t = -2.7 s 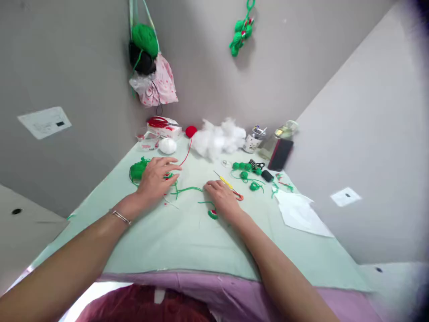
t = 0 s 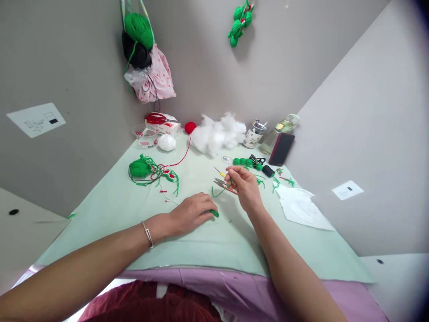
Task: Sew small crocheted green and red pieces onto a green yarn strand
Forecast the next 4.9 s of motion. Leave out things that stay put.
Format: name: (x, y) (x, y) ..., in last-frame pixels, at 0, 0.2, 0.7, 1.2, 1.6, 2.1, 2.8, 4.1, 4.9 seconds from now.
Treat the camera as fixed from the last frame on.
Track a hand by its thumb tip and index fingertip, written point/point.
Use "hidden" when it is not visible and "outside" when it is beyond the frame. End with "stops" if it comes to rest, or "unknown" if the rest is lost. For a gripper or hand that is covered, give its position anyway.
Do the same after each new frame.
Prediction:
small green and red crocheted piece: (214, 213) (205, 197) (201, 191) (201, 191) (202, 193) (203, 198) (204, 201) (185, 170) (199, 187)
green yarn strand with needle: (219, 193) (219, 198) (214, 198) (214, 199) (218, 200) (217, 202) (207, 205) (207, 178) (209, 189)
left hand: (215, 214)/(218, 216) (204, 200)/(207, 198) (205, 195)/(205, 190) (204, 193)/(205, 192) (204, 193)/(205, 194) (205, 198)/(206, 200) (205, 192)/(203, 195) (186, 170)/(184, 169) (202, 189)/(194, 186)
right hand: (230, 170)/(228, 172) (222, 177)/(222, 182) (215, 188)/(216, 192) (214, 191)/(210, 192) (217, 189)/(211, 192) (213, 193)/(208, 197) (210, 196)/(202, 197) (233, 175)/(233, 180) (211, 190)/(206, 187)

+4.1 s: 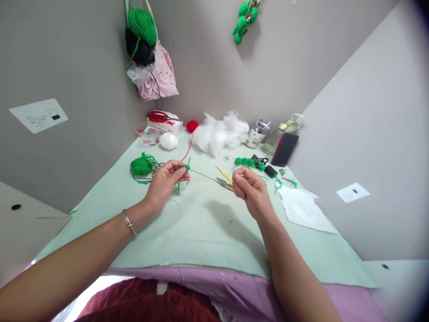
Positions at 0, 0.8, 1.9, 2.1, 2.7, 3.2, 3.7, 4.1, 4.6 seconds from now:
small green and red crocheted piece: (186, 168) (201, 186) (203, 189) (203, 190) (201, 193) (202, 193) (204, 203) (205, 197) (203, 203)
green yarn strand with needle: (209, 177) (210, 189) (205, 198) (203, 199) (211, 194) (211, 195) (211, 203) (209, 198) (200, 211)
left hand: (187, 168)/(186, 167) (204, 188)/(196, 185) (205, 192)/(201, 186) (205, 192)/(203, 190) (205, 197)/(203, 193) (206, 197)/(205, 193) (205, 206)/(207, 204) (206, 199)/(205, 198) (207, 201)/(203, 200)
right hand: (236, 175)/(236, 180) (212, 190)/(208, 186) (208, 192)/(208, 194) (210, 191)/(207, 193) (217, 188)/(213, 189) (218, 189)/(213, 192) (217, 197)/(211, 200) (213, 192)/(209, 189) (208, 197)/(204, 201)

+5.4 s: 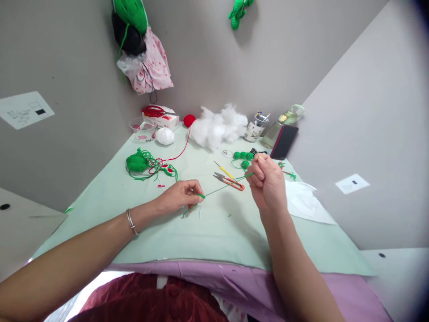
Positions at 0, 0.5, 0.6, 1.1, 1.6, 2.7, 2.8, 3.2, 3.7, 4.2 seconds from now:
green yarn strand with needle: (221, 188) (213, 196) (213, 196) (212, 199) (210, 195) (209, 186) (209, 188) (210, 190) stops
left hand: (205, 200)/(199, 198) (203, 197)/(207, 197) (204, 197)/(206, 196) (203, 198)/(206, 197) (205, 194)/(202, 190) (203, 193)/(199, 187) (203, 193)/(201, 189) (203, 194)/(203, 190) (202, 194)/(202, 191) (202, 196)/(204, 193)
right hand: (259, 157)/(260, 164) (216, 187)/(213, 190) (217, 188)/(212, 193) (217, 189)/(212, 195) (210, 190)/(203, 188) (216, 182)/(214, 183) (215, 184)/(211, 186) (216, 183)/(210, 187) (218, 183)/(211, 188) (214, 187)/(208, 191)

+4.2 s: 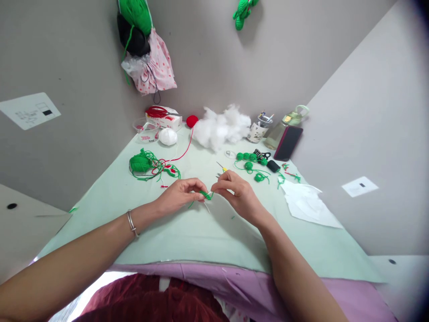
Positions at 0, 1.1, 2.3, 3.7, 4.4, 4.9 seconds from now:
green yarn strand with needle: (212, 194) (217, 188) (207, 180) (210, 182) (213, 190) (220, 191)
right hand: (217, 188)/(211, 192) (241, 170)/(240, 176) (209, 190)/(206, 194) (213, 189)/(210, 192) (220, 183)/(215, 185) (233, 175)/(227, 161)

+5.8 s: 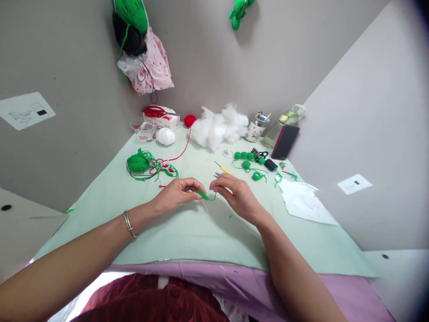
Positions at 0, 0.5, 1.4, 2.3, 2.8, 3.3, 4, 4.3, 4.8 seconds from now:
green yarn strand with needle: (214, 197) (211, 195) (184, 212) (210, 190) (210, 191) (207, 187) (218, 184) (212, 182) (209, 183)
right hand: (214, 186)/(211, 192) (210, 189)/(208, 190) (208, 192)/(202, 196) (217, 187)/(212, 190) (218, 187)/(213, 192) (212, 189)/(204, 188) (251, 165)/(250, 169) (221, 183)/(216, 186) (221, 183)/(215, 187)

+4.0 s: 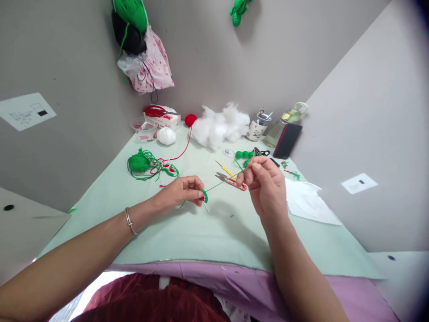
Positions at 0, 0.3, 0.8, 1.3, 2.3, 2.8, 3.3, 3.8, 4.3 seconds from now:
green yarn strand with needle: (218, 184) (212, 182) (210, 183) (208, 184) (203, 187) (219, 188) (209, 188) stops
left hand: (206, 196)/(202, 193) (204, 191)/(205, 190) (202, 188)/(205, 190) (202, 189)/(205, 191) (205, 197)/(203, 197) (206, 195)/(205, 194) (202, 189)/(205, 190) stops
right hand: (252, 164)/(250, 169) (221, 183)/(217, 185) (221, 183)/(215, 187) (217, 184)/(212, 189) (211, 191)/(205, 195) (243, 166)/(238, 170) (218, 184)/(213, 188) (218, 185)/(213, 189) (210, 186)/(210, 187)

